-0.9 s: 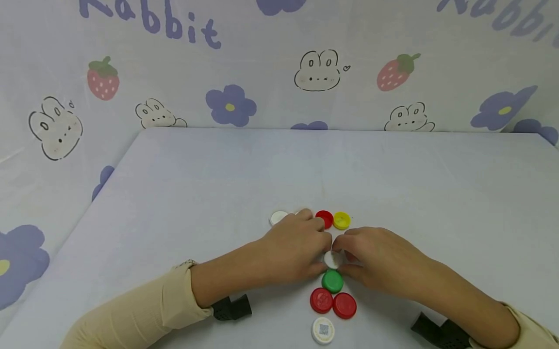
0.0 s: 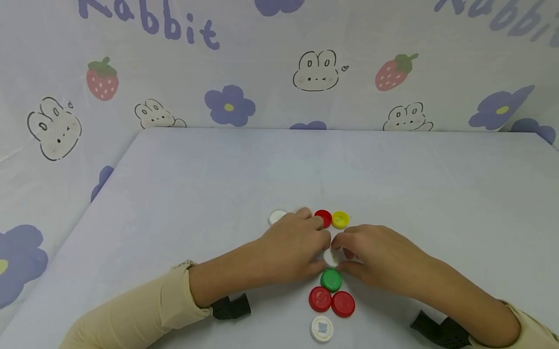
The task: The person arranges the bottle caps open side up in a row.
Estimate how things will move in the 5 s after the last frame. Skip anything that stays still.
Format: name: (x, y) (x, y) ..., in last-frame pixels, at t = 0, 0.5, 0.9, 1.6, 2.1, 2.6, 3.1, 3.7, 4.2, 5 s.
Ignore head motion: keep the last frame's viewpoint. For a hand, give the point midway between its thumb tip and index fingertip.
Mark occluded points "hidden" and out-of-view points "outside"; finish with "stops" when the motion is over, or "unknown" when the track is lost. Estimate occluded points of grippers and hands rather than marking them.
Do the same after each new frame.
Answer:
small white bottle cap: (333, 257) (333, 252) (334, 247) (334, 224) (336, 220) (338, 234) (343, 236) (353, 225) (357, 218) (357, 219)
left hand: (324, 250) (325, 245) (327, 241) (334, 221) (333, 217) (336, 232) (339, 233) (346, 220) (350, 212) (348, 216)
right hand: (337, 257) (338, 251) (335, 245) (338, 220) (338, 218) (341, 222) (343, 236) (353, 224) (357, 216) (356, 218)

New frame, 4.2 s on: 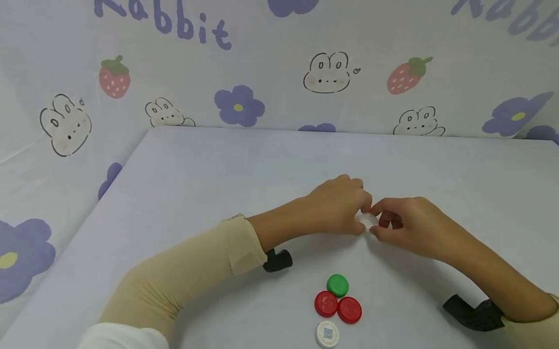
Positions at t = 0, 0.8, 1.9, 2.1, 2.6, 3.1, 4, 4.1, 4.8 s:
left hand: (360, 216) (357, 220) (356, 218) (355, 216) (336, 233) (330, 268) (324, 271) stops
right hand: (367, 220) (365, 222) (366, 222) (366, 222) (359, 244) (341, 277) stops

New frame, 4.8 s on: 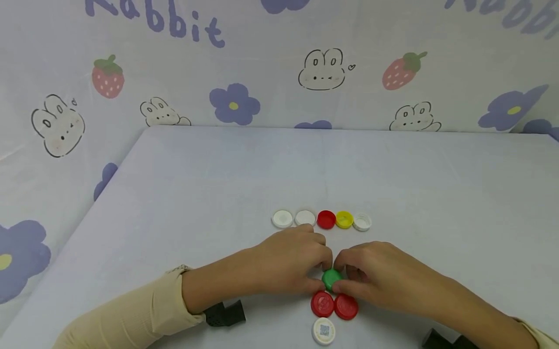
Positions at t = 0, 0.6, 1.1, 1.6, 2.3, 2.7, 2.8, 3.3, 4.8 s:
green bottle cap: (332, 279) (331, 277) (331, 277) (330, 275) (330, 263) (328, 261) (327, 259) (333, 264) (321, 269)
left hand: (322, 270) (323, 268) (322, 268) (323, 267) (324, 257) (326, 255) (327, 254) (334, 253) (317, 263)
right hand: (334, 276) (335, 275) (335, 273) (333, 272) (332, 260) (331, 255) (332, 253) (339, 250) (326, 272)

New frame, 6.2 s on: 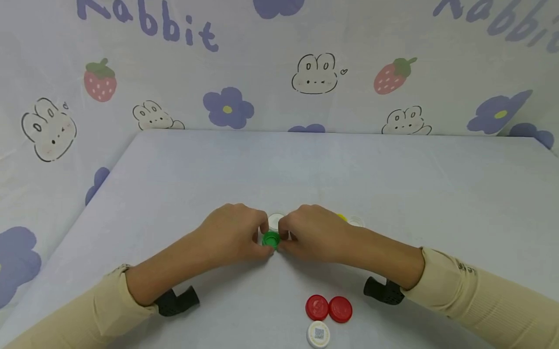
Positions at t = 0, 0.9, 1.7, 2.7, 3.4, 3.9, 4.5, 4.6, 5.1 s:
red bottle cap: (317, 307) (317, 307) (317, 307) (316, 305) (315, 303) (314, 299) (312, 297) (312, 296) (312, 292)
left hand: (271, 239) (270, 239) (304, 287) (309, 295) (309, 293) (307, 291) (309, 290) (309, 288) (307, 284)
right hand: (288, 241) (302, 245) (328, 287) (328, 297) (326, 297) (323, 294) (319, 290) (318, 289) (317, 284)

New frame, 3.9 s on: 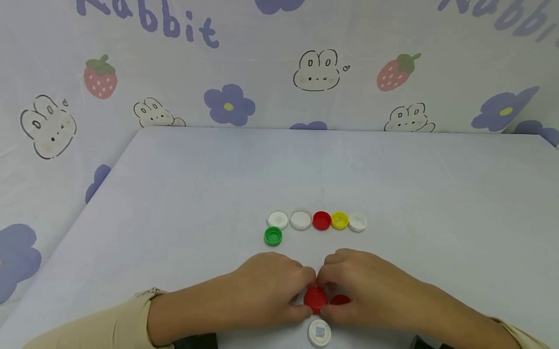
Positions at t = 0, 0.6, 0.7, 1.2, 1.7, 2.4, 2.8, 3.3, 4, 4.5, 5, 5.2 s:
red bottle cap: (315, 299) (314, 296) (313, 296) (313, 292) (310, 283) (313, 263) (312, 263) (312, 283) (315, 284) (301, 248) (293, 238) (294, 237)
left hand: (308, 290) (310, 289) (310, 287) (308, 284) (311, 277) (312, 257) (311, 256) (303, 274) (305, 277) (297, 246) (291, 236) (291, 236)
right hand: (324, 293) (321, 289) (319, 288) (318, 284) (318, 277) (321, 255) (321, 250) (310, 275) (317, 278) (308, 247) (305, 236) (307, 236)

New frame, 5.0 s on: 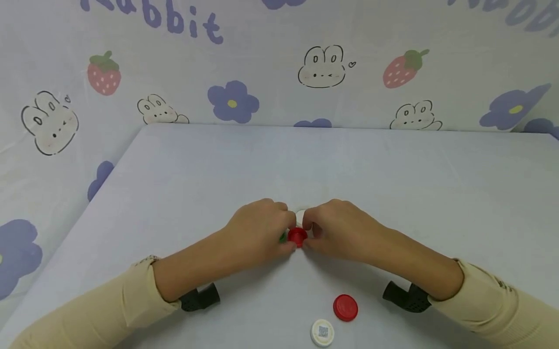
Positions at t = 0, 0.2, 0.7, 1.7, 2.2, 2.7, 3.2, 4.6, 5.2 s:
red bottle cap: (345, 307) (345, 307) (345, 307) (345, 307) (339, 304) (339, 304) (330, 288) (321, 273) (319, 280)
left hand: (295, 235) (295, 235) (295, 234) (325, 287) (328, 294) (326, 292) (321, 280) (316, 263) (314, 271)
right hand: (309, 235) (311, 235) (313, 235) (359, 292) (351, 296) (344, 297) (335, 282) (331, 265) (328, 279)

